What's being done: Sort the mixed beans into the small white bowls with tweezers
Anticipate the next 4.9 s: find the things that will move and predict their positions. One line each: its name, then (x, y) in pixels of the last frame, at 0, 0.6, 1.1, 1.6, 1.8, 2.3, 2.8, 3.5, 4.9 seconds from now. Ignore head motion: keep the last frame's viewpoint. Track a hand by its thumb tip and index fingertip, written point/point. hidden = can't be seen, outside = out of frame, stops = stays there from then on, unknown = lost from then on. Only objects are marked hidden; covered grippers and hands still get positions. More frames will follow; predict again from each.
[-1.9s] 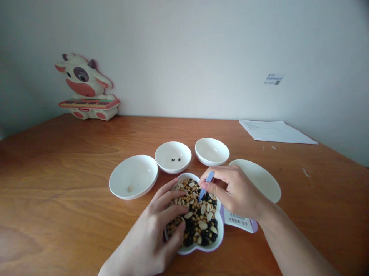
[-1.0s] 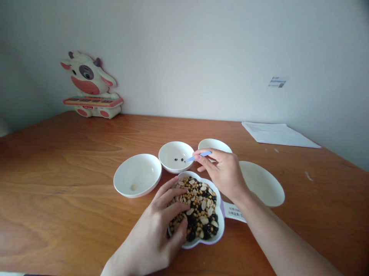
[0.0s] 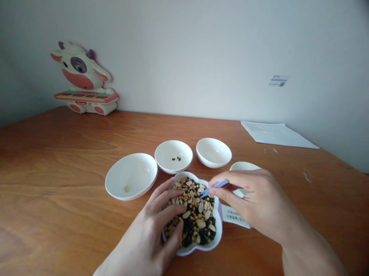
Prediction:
blue plastic tweezers: (213, 189) (208, 197) (207, 197) (207, 196) (206, 196) (209, 189) (199, 163) (212, 181) (203, 185)
black bean: hidden hidden hidden hidden hidden (189, 199) (175, 169) stops
right hand: (210, 188)/(208, 190) (204, 200)/(202, 203) (205, 197)/(202, 200) (204, 196)/(201, 200) (204, 196)/(200, 200) (208, 189)/(206, 192) (199, 163)/(196, 162) (213, 178)/(209, 182) (202, 184)/(199, 188)

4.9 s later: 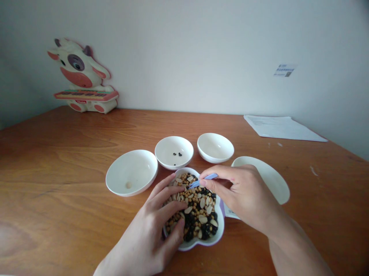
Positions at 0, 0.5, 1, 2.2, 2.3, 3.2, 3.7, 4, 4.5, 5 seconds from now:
blue plastic tweezers: (204, 180) (203, 180) (212, 162) (210, 175) (207, 179) (206, 176) stops
black bean: hidden (187, 187) (187, 164) (173, 155) (173, 155) (173, 155) (173, 155) (173, 155) hidden hidden
right hand: (202, 180)/(200, 184) (202, 180)/(199, 184) (214, 163)/(209, 162) (208, 174)/(206, 178) (206, 176)/(204, 181) (206, 175)/(203, 178) stops

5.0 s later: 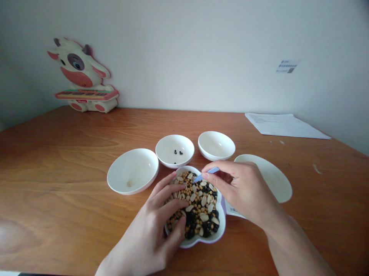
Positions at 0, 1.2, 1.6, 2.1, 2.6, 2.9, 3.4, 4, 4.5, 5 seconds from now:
blue plastic tweezers: (206, 175) (206, 174) (207, 173) (244, 149) (242, 148) (247, 147) (224, 178) (222, 178) (209, 171) (207, 174)
yellow soybean: hidden hidden (191, 179) (219, 151) (211, 158) stops
right hand: (205, 174)/(202, 177) (205, 173)/(201, 176) (206, 172)/(203, 175) (245, 146)/(242, 147) (241, 148)/(239, 146) (247, 139)/(245, 147) (219, 152)/(211, 158) (216, 155)/(208, 163) (208, 164)/(208, 173) (205, 167)/(205, 177)

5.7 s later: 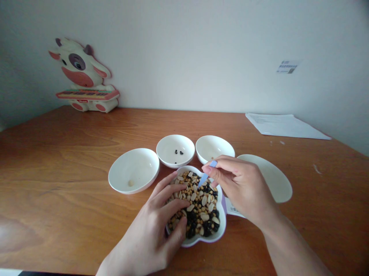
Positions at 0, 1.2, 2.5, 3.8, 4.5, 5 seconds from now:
blue plastic tweezers: (207, 174) (236, 151) (211, 171) (216, 169) (244, 150) (210, 182)
yellow soybean: hidden hidden hidden (202, 183) (215, 156) hidden
right hand: (205, 168)/(206, 180) (237, 148)/(234, 153) (211, 162)/(210, 172) (216, 162)/(213, 166) (247, 144)/(244, 148) (204, 181)/(210, 190)

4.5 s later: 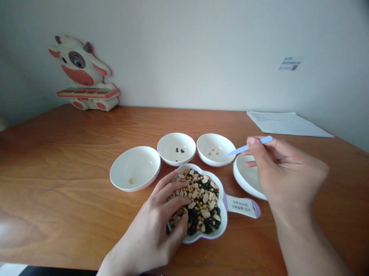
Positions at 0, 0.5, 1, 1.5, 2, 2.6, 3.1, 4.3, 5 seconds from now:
blue plastic tweezers: (247, 147) (213, 179) (217, 176) (214, 177) (215, 176) (216, 175) (217, 174) (247, 148) (215, 175)
yellow soybean: hidden hidden hidden hidden hidden hidden (205, 188) (224, 154) (219, 159)
right hand: (250, 140)/(248, 145) (207, 178)/(213, 187) (209, 178)/(210, 185) (208, 178)/(210, 187) (208, 175)/(209, 184) (209, 175)/(212, 184) (210, 174)/(211, 183) (236, 147)/(240, 161) (209, 177)/(206, 183)

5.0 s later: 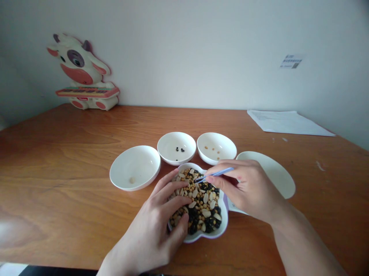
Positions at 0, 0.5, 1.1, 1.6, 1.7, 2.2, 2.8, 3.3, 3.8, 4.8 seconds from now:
blue plastic tweezers: (214, 175) (210, 182) (210, 180) (210, 179) (211, 178) (209, 180) (209, 180) (231, 157) (242, 148) (209, 173)
yellow soybean: hidden hidden hidden hidden hidden hidden (196, 189) (204, 163) (220, 157) hidden
right hand: (209, 176)/(205, 182) (201, 185)/(199, 190) (202, 183)/(201, 189) (203, 182)/(201, 187) (204, 181)/(201, 185) (202, 183)/(200, 189) (202, 182)/(200, 189) (223, 158)/(219, 164) (233, 148)/(243, 166) (203, 174)/(208, 187)

